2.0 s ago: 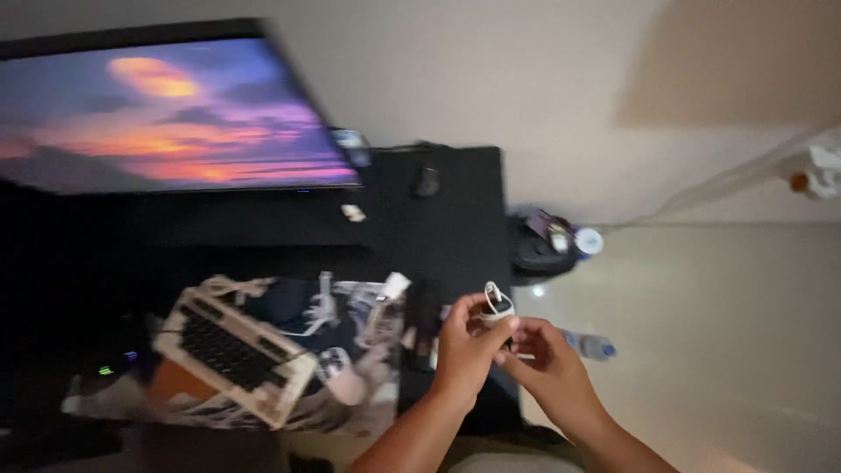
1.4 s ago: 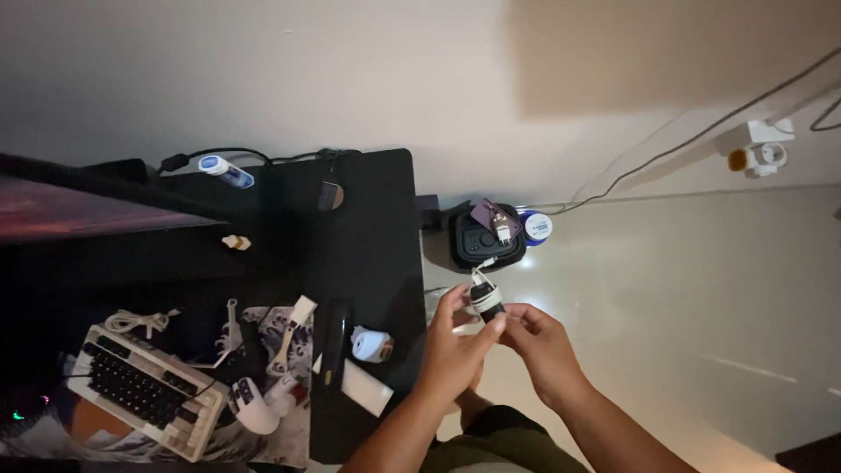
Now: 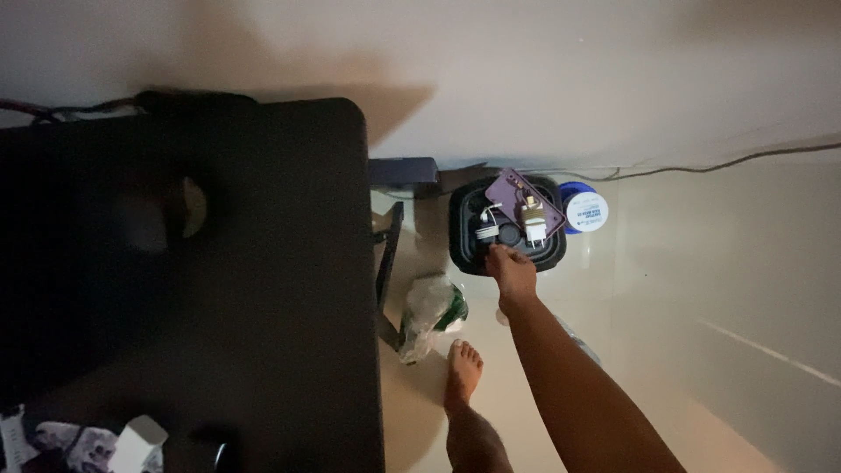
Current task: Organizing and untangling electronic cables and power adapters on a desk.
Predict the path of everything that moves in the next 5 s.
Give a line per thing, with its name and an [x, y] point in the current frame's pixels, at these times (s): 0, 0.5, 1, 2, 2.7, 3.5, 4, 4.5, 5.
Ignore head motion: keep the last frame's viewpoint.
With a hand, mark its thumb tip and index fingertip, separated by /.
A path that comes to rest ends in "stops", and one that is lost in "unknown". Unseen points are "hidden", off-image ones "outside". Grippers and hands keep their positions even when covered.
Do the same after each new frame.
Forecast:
white charger with black cable: [138, 443] [138, 443] [138, 443] outside outside outside outside outside outside
right hand: [495, 247]/[499, 248] [484, 309]/[495, 302] outside outside outside unknown

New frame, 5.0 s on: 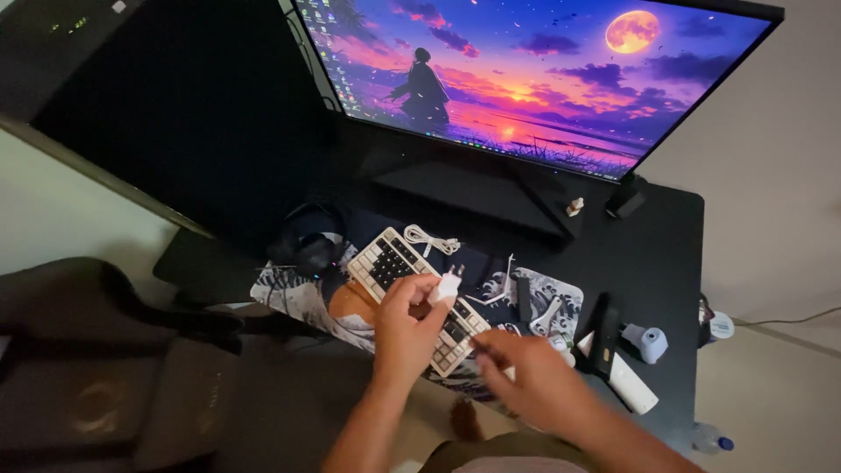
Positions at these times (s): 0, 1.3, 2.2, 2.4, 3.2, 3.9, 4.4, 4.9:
white charger with black cable: [445, 289] [456, 279] [482, 333] [495, 339] [534, 352] [551, 363] [532, 309] [543, 342]
left hand: [450, 301]/[444, 284] [456, 292]/[454, 271] [478, 342]/[483, 327] [489, 345]/[495, 333] [524, 360]/[532, 345] [539, 372]/[547, 358] [529, 324]/[532, 301] [529, 349]/[538, 330]
right hand: [479, 361]/[471, 351] [460, 324]/[453, 330] [508, 299]/[503, 300] [521, 305]/[518, 307] [554, 318]/[550, 328] [575, 328]/[572, 334] [532, 365]/[515, 376] [588, 338]/[585, 326]

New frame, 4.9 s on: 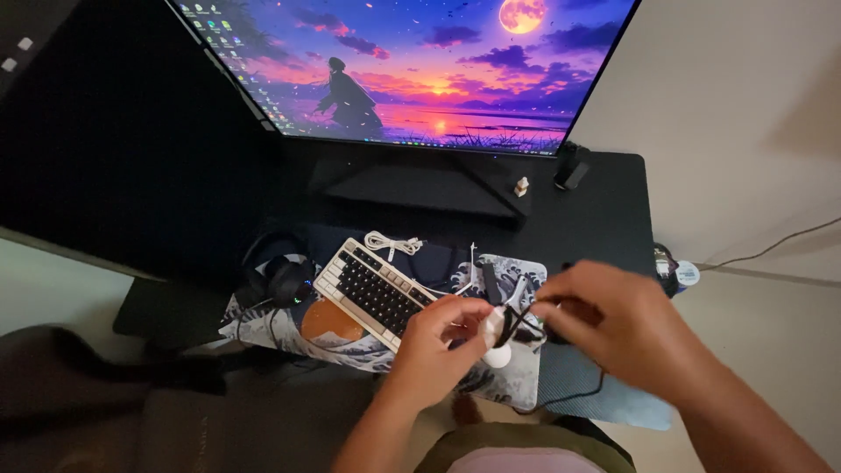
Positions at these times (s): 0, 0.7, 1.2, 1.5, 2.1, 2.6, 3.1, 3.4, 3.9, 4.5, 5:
white charger with black cable: [501, 325] [480, 291] [504, 341] [495, 312] [505, 328] [475, 289] [505, 323] [516, 331] [491, 283] [517, 348] [509, 341]
left hand: [491, 333]/[496, 313] [476, 298]/[475, 283] [500, 340]/[501, 332] [487, 320]/[487, 301] [498, 330]/[500, 321] [472, 304]/[473, 288] [501, 323]/[501, 319] [505, 339]/[511, 320] [485, 293]/[484, 276] [504, 349]/[511, 332] [500, 344]/[492, 327]
right hand: [541, 312]/[537, 301] [507, 376]/[492, 357] [537, 297]/[531, 294] [504, 341]/[494, 358] [549, 325]/[544, 312] [500, 412]/[500, 417] [552, 330]/[544, 321] [553, 286]/[544, 286] [507, 349]/[494, 336] [533, 320]/[507, 311] [532, 328]/[506, 313]

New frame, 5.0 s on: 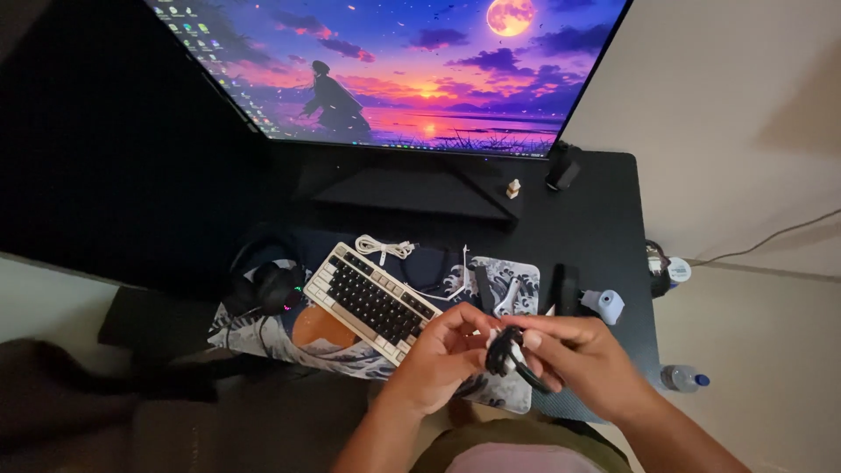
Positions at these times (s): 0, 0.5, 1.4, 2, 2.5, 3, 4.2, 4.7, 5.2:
white charger with black cable: [505, 351] [558, 343] [706, 353] [725, 332] [730, 340] [729, 350] [733, 336] [726, 338] [724, 339]
left hand: [496, 356]/[487, 337] [528, 323]/[547, 339] [695, 357]/[677, 342] [717, 343]/[689, 321] [724, 356]/[699, 331] [727, 365]/[700, 338] [732, 349]/[717, 328] [726, 353]/[703, 328] [719, 353]/[698, 328]
right hand: [527, 336]/[501, 321] [585, 350]/[565, 325] [756, 372]/[729, 369] [805, 335]/[766, 311] [771, 365]/[783, 380] [767, 370]/[778, 383] [777, 363]/[757, 351] [760, 359]/[755, 357] [760, 357]/[750, 355]

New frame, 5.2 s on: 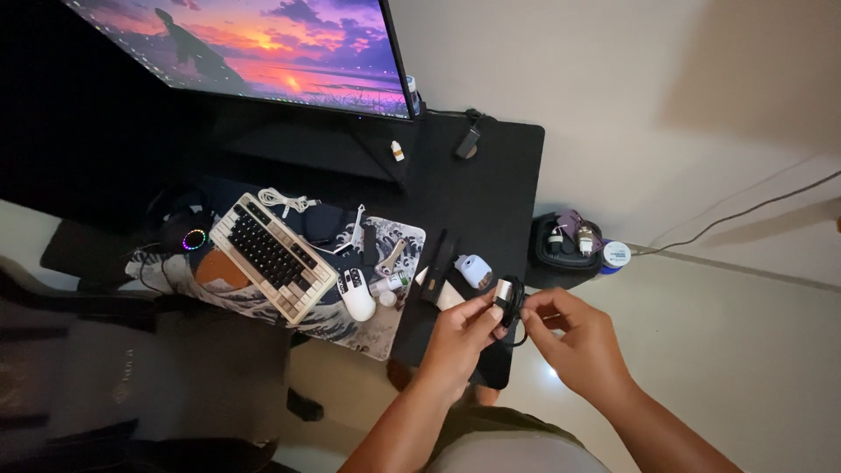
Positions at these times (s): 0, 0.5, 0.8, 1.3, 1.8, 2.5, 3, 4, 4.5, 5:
white charger with black cable: [510, 298] [508, 308] [507, 321] [468, 304] [423, 292] [527, 266] [613, 232] [578, 235] stops
left hand: [498, 309]/[503, 289] [499, 312]/[499, 297] [501, 320]/[510, 306] [452, 300]/[466, 296] [406, 285]/[422, 284] [475, 254]/[490, 262] [558, 237]/[561, 255] unknown
right hand: [529, 316]/[525, 314] [527, 305]/[524, 301] [507, 291]/[507, 291] [480, 265]/[478, 275] [441, 298]/[435, 299] [542, 274]/[533, 278] [626, 240]/[618, 246] [575, 234]/[577, 238] [576, 234]/[581, 237] [585, 233]/[586, 235]

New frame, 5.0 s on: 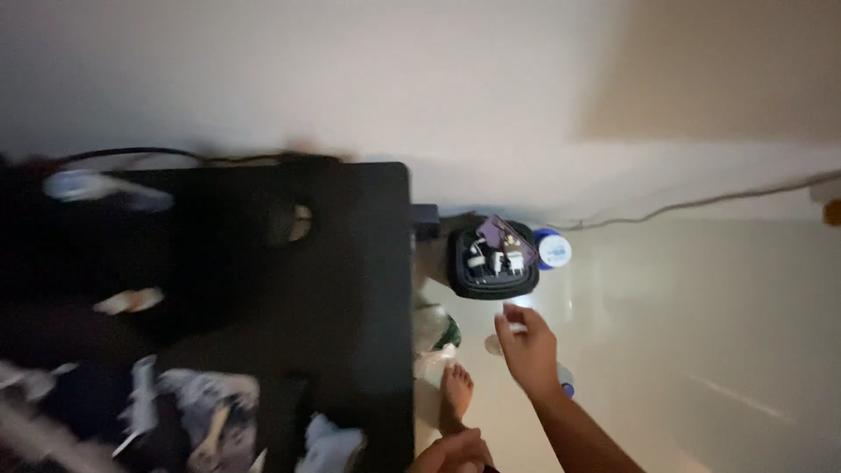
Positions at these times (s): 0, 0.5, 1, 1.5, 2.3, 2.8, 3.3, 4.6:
small light blue gadget: [328, 444] [328, 444] [328, 444] [323, 454] [319, 459] [340, 261] [319, 217] [232, 281]
long black bar-shaped device: [294, 424] [294, 424] [294, 424] [294, 424] [294, 424] [294, 424] [294, 424] [281, 436]
left hand: [472, 464]/[479, 433] outside outside outside [316, 461]/[324, 400] [322, 462]/[335, 421] outside/[327, 436] outside
right hand: [500, 317]/[504, 308] outside outside outside/[326, 416] [330, 468]/[337, 405] [353, 272]/[366, 229] [349, 222]/[383, 180] [275, 448]/[287, 442]

